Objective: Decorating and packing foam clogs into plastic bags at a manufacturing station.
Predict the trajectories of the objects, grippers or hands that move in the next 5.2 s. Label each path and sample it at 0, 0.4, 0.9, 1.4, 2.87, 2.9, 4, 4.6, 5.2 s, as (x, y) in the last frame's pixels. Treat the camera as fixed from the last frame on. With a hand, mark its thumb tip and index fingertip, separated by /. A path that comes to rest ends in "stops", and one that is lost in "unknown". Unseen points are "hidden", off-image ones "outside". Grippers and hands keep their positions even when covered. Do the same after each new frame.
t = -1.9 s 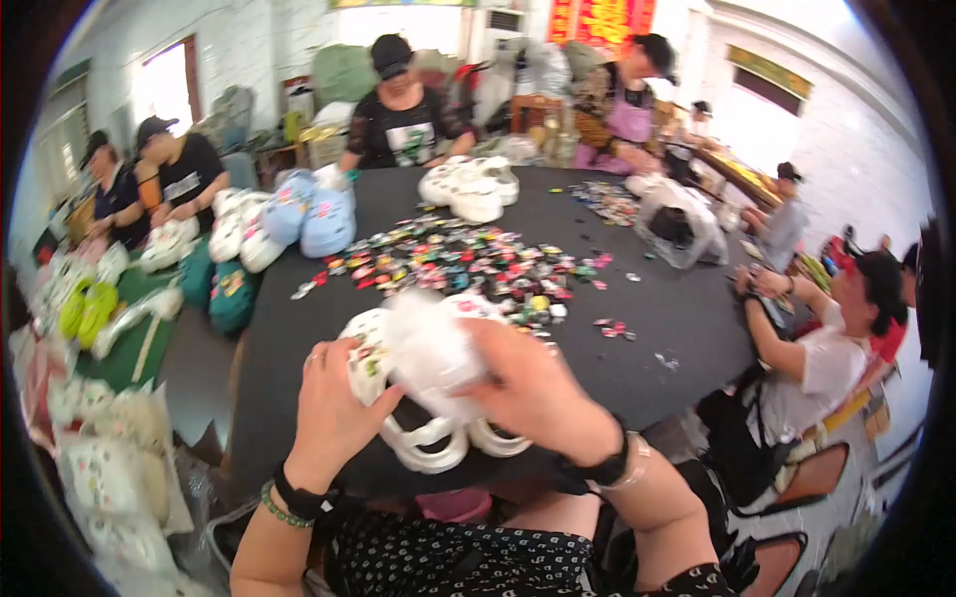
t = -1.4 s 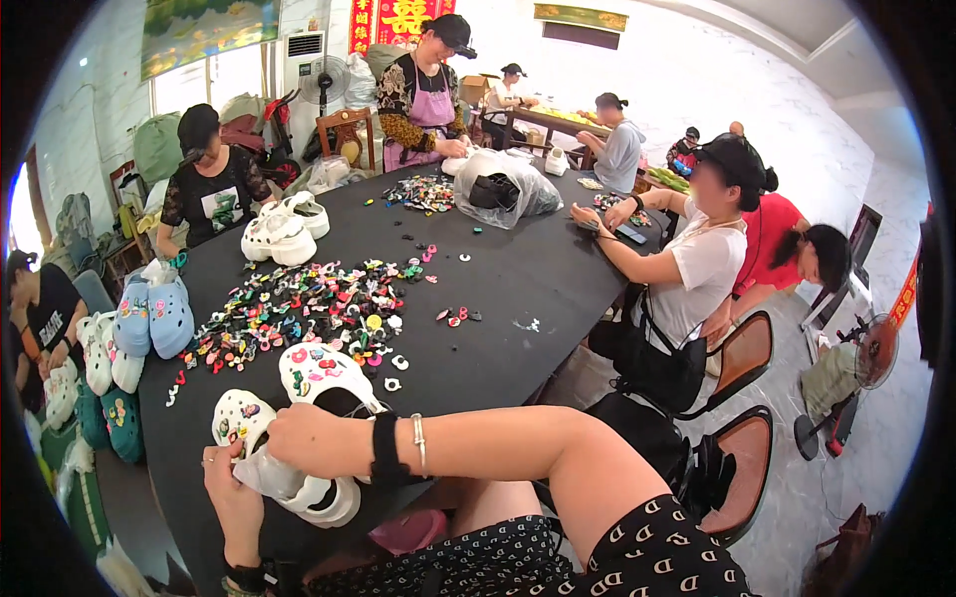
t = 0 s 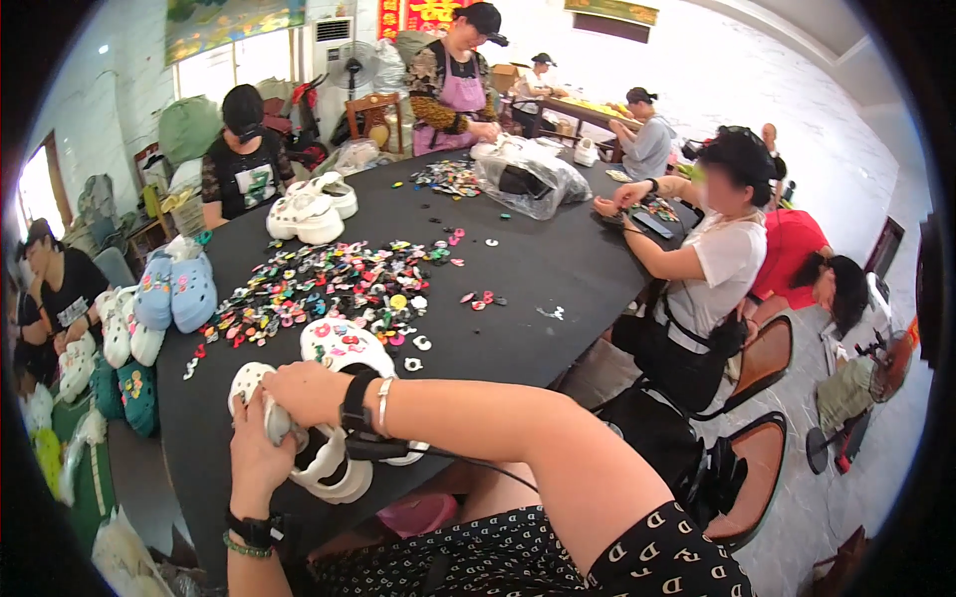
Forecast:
white clog with cartoon charms: (296, 436) (300, 429) (270, 428) (257, 385) (240, 400) stops
white clog with pink and red charms: (356, 366) (356, 366) (342, 412) (296, 440) (310, 444) (307, 443) (311, 448) (304, 442) (303, 439)
crumpled clear plastic bag: (278, 421) (213, 413) stops
pink round shoe charm: (323, 331) (323, 331) (323, 331) hidden (319, 402) (322, 401) hidden (314, 391) (313, 390)
left hand: (286, 437)/(254, 388) (292, 439)/(249, 395) (255, 439)/(254, 387) (215, 412)/(221, 373) (291, 455)/(284, 422) (289, 455)/(283, 423) (268, 466)/(294, 439) (269, 459)/(277, 431) (284, 445)/(280, 422)
right hand: (298, 419)/(280, 392) (376, 351)/(388, 336) (360, 447)/(370, 426) (324, 558)/(309, 483) (315, 430)/(312, 391) (316, 429)/(314, 391) (313, 409)/(312, 401) (318, 431)/(301, 383) (313, 417)/(303, 388)

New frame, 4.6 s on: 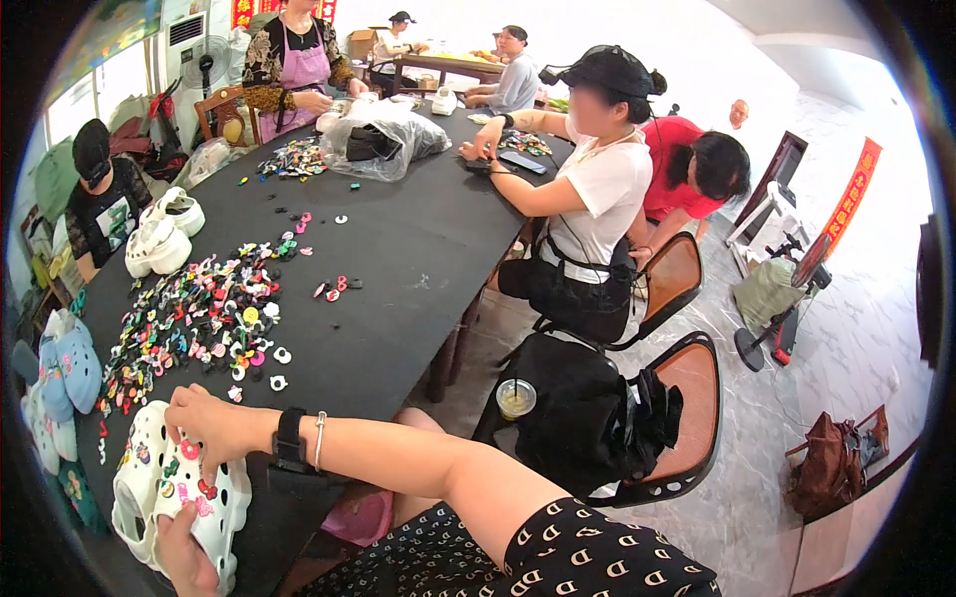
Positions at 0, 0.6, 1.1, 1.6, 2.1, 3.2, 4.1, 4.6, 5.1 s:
white clog with pink and red charms: (202, 504) (200, 502) (203, 503) (199, 492) (195, 493) (200, 500) (198, 489) (191, 494) (186, 517)
pink round shoe charm: (190, 448) (190, 447) (193, 450) (192, 404) hidden hidden hidden hidden hidden
left hand: (190, 526)/(185, 494) (194, 509)/(183, 484) (206, 500)/(194, 472) (206, 496)/(200, 472) (207, 501)/(197, 462) (218, 515)/(201, 464) (194, 514)/(190, 483) (165, 529)/(169, 507) (122, 489)/(111, 479)
right hand: (217, 483)/(181, 439) (206, 471)/(185, 443) (199, 448)/(186, 445) (184, 395)/(185, 398) (242, 470)/(189, 432) (211, 446)/(201, 451) (199, 425)/(191, 408) (237, 514)/(190, 471) (247, 543)/(186, 481)

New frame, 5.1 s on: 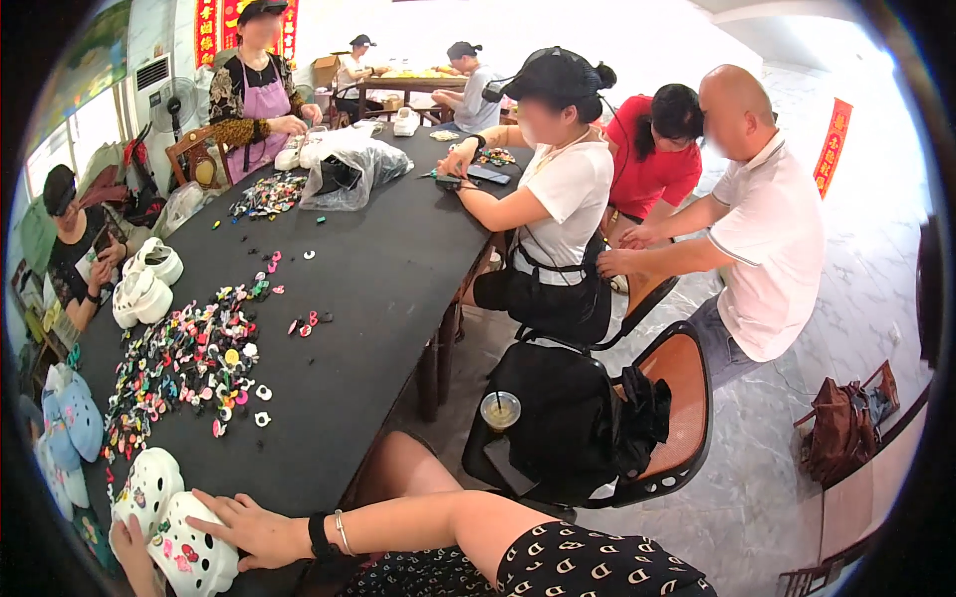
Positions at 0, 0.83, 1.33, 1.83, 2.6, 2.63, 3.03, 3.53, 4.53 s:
white clog with cartoon charms: (145, 496) (153, 471) (155, 470) (158, 467) (159, 468) (159, 468) (159, 468) (160, 467) (150, 485)
left hand: (135, 527)/(124, 518) (135, 496)/(130, 511) (136, 495)/(133, 513) (144, 502)/(140, 508) (145, 503)/(142, 504) (146, 504)/(142, 504) (145, 504)/(139, 508) (147, 503)/(142, 508) (169, 500)/(161, 518)
right hand: (253, 569)/(191, 514) (251, 566)/(191, 513) (254, 562)/(194, 517) (256, 560)/(195, 515) (258, 557)/(196, 514) (258, 557)/(196, 514) (257, 558)/(194, 515) (260, 559)/(197, 515) (177, 465)/(154, 432)

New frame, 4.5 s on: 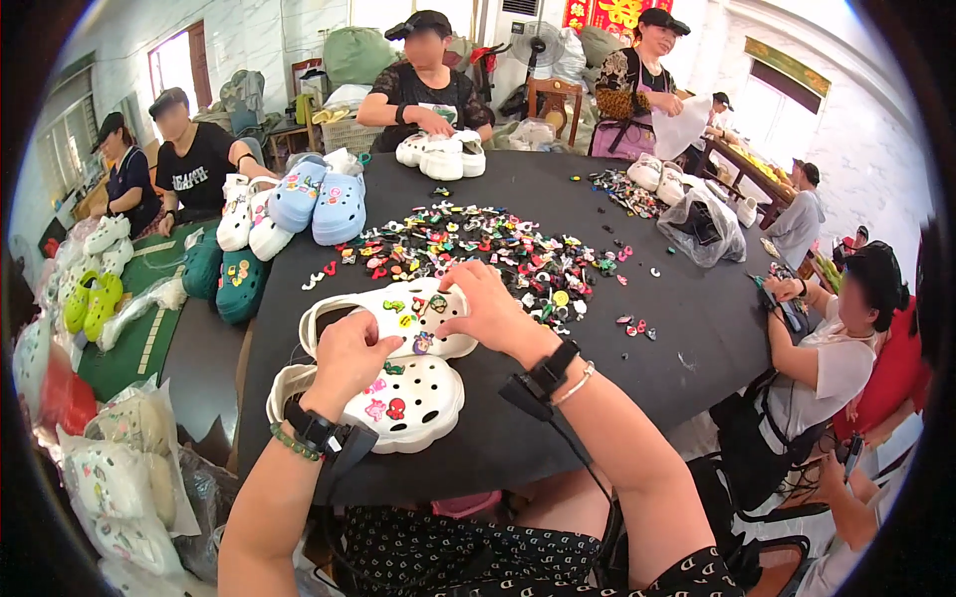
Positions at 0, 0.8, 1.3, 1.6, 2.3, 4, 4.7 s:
white clog with cartoon charms: (396, 318) (384, 315) (385, 315) (384, 315) (397, 312) (404, 320) (374, 327)
left hand: (399, 343)/(370, 347) (363, 327)/(340, 325) (359, 326)/(338, 322) (355, 327)/(336, 324) (361, 328)/(343, 323) (313, 380)/(346, 327) (313, 388)/(322, 356)
right hand: (441, 327)/(446, 287) (409, 301)/(418, 295) (413, 289)/(417, 292) (414, 277)/(421, 280) (504, 296)/(511, 302) (526, 397)/(528, 381) (529, 395)/(530, 381)

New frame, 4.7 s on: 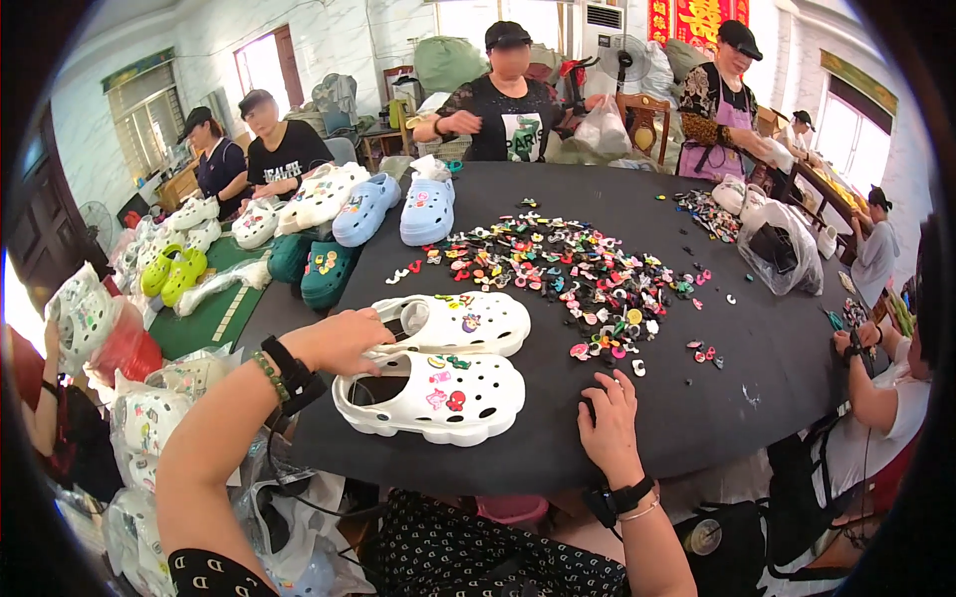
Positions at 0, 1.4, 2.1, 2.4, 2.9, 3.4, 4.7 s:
white clog with cartoon charms: (445, 324) (253, 316) (270, 307) (281, 301) hidden hidden hidden
white clog with pink and red charms: (430, 397) (217, 351) hidden hidden hidden hidden hidden
pair of white clogs with colorful charms: (82, 310) (82, 310) (233, 345) (223, 377) (294, 339) (463, 257) (472, 391)
clear plastic shoe bag: (82, 310) (82, 310) (239, 348) (222, 379) (287, 334) (422, 252) (464, 387)
left hand: (378, 374)/(391, 345) (269, 334)/(262, 333) (242, 392)/(222, 331) (259, 425)/(283, 388) unknown
right hand: (585, 408)/(588, 394) (591, 407)/(592, 394) (584, 407)/(586, 393) (580, 410)/(583, 396) (570, 405)/(576, 393) (562, 404)/(566, 392) (578, 404)/(579, 393)

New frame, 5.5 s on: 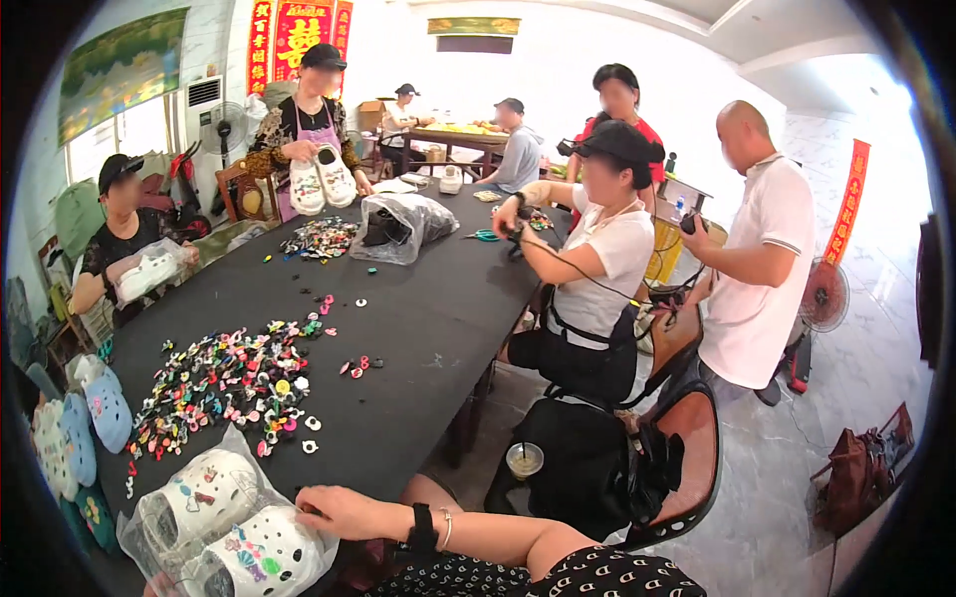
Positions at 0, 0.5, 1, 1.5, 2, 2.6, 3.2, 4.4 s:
pair of white clogs with colorful charms: (232, 530) (229, 528) (228, 520) (223, 531) (210, 508) (204, 514) (200, 516) (155, 552)
clear plastic shoe bag: (229, 522) (229, 524) (223, 518) (223, 529) (223, 507) (234, 510) (309, 440) (246, 538)
left hand: (173, 593)/(176, 581) (190, 585)/(181, 553) (192, 553)/(172, 515) (204, 556)/(186, 531) (190, 553)/(180, 535) (195, 571)/(191, 569) (176, 589)/(157, 564) (239, 582)/(240, 524)
right hand: (300, 522)/(304, 511) (314, 547)/(329, 540) (294, 525)/(308, 528) (304, 513)/(315, 518) (305, 410)/(284, 396) (312, 453)/(299, 421) (374, 354)/(381, 362) (321, 581)/(292, 563)

